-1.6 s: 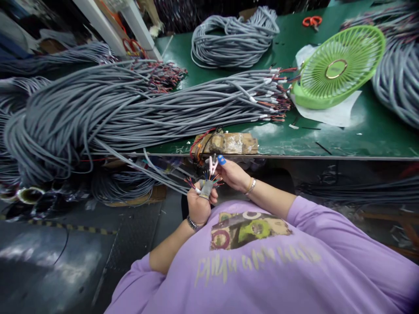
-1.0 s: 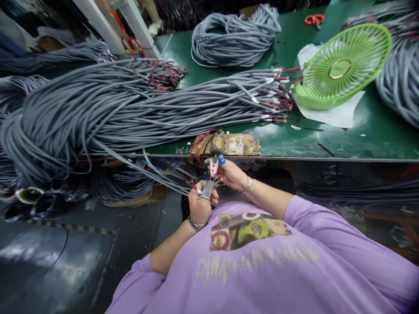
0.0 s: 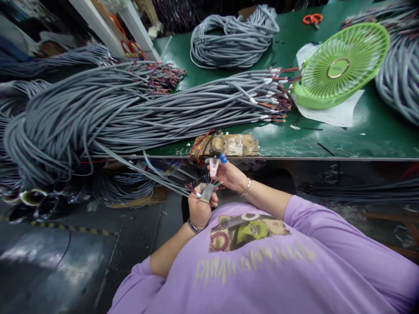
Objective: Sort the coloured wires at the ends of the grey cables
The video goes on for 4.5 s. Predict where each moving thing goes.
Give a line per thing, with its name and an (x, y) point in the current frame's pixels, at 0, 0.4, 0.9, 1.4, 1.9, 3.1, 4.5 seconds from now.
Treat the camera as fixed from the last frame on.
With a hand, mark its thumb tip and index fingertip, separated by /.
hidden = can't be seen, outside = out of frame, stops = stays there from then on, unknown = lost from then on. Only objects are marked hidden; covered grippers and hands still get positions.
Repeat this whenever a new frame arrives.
left hand: (210, 186)/(214, 193) (209, 187)/(212, 193) (205, 185)/(209, 192) (207, 183)/(209, 188) (210, 189)/(212, 193) (211, 187)/(213, 194) (219, 185)/(222, 197)
right hand: (219, 151)/(210, 164) (218, 169)/(212, 178) (220, 156)/(214, 171) (215, 154)/(209, 164) (216, 154)/(212, 165) (217, 178)/(215, 179) (215, 182)/(216, 183)

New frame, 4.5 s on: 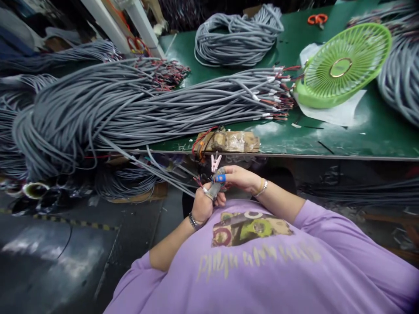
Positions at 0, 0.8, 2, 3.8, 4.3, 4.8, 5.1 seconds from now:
grey cables with coloured wire ends: (182, 188) (183, 187) (184, 186) hidden hidden (183, 194) (173, 196)
right hand: (216, 180)/(217, 180) (214, 178)/(218, 179) (218, 149)/(211, 161) unknown

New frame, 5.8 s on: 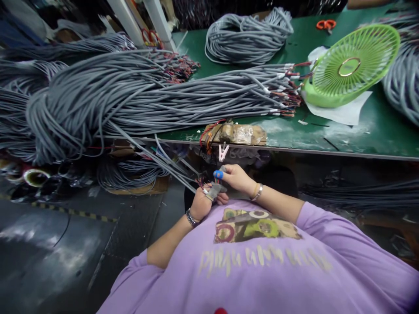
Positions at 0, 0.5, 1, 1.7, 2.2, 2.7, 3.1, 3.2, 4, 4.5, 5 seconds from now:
grey cables with coloured wire ends: (185, 182) (186, 178) (187, 176) (185, 172) (187, 173) (184, 173) (185, 172) (186, 171) (185, 172) (188, 165) (190, 168)
left hand: (219, 185)/(225, 194) (219, 177)/(225, 188) (224, 178)/(225, 187) (219, 173)/(223, 183) (219, 174)/(222, 185) (212, 173)/(218, 180) (215, 176)/(221, 184) (216, 176)/(222, 186) (215, 174)/(220, 184) (220, 165)/(227, 176) (222, 166)/(228, 176)
right hand: (214, 174)/(222, 179) (218, 173)/(218, 174) (217, 169)/(222, 172) (216, 169)/(220, 172) (215, 171)/(221, 173) (217, 173)/(224, 174) (221, 165)/(224, 170) (220, 166)/(222, 171) (218, 166)/(224, 170) (226, 141)/(217, 154) (226, 138)/(218, 152)

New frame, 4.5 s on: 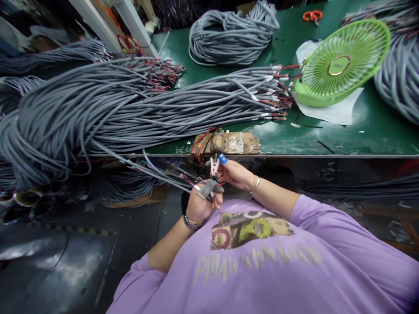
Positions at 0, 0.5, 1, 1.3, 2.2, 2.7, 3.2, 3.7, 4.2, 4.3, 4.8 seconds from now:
left hand: (213, 181)/(222, 191) (215, 181)/(222, 190) (215, 184)/(223, 196) (214, 182)/(221, 190) (211, 183)/(218, 191) (214, 182)/(220, 189) (217, 188)/(222, 199) (214, 184)/(218, 193) (223, 189)/(227, 201) (223, 189)/(227, 202) (214, 185)/(219, 194)
right hand: (217, 152)/(209, 166) (217, 150)/(210, 164) (219, 152)/(210, 166) (217, 153)/(211, 166) (215, 157)/(210, 166) (216, 152)/(211, 163) (215, 179)/(220, 181) (219, 176)/(219, 178) (215, 186)/(218, 185) (213, 186)/(218, 185) (213, 182)/(219, 184)

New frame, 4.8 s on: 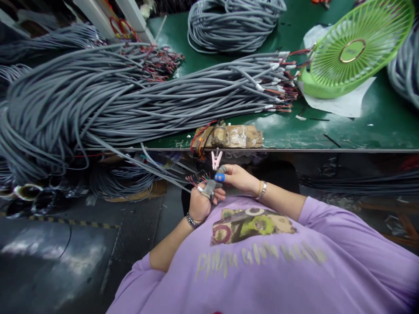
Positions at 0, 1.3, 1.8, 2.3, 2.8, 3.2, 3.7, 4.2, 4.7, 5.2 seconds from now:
right hand: (215, 177)/(220, 179) (209, 180)/(216, 181) (212, 179)/(217, 177) (217, 168)/(223, 170) (218, 145)/(210, 159) (217, 144)/(212, 157) (217, 144)/(212, 157) (220, 144)/(211, 159) (218, 145)/(210, 159) (222, 144)/(213, 159)

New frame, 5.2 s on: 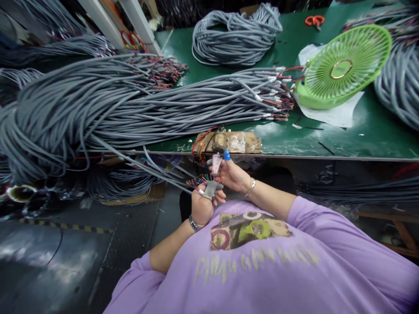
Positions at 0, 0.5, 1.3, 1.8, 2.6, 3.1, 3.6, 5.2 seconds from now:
left hand: (214, 182)/(218, 188) (209, 186)/(212, 194) (205, 185)/(210, 188) (212, 182)/(215, 185) (212, 185)/(216, 188) (210, 184)/(211, 180) (218, 186)/(213, 180) (206, 182)/(210, 179)
right hand: (222, 149)/(213, 163) (215, 184)/(217, 182) (218, 177)/(221, 178) (220, 156)/(218, 169) (224, 148)/(213, 163) (218, 155)/(214, 165) (218, 150)/(211, 164) (239, 161)/(228, 172)

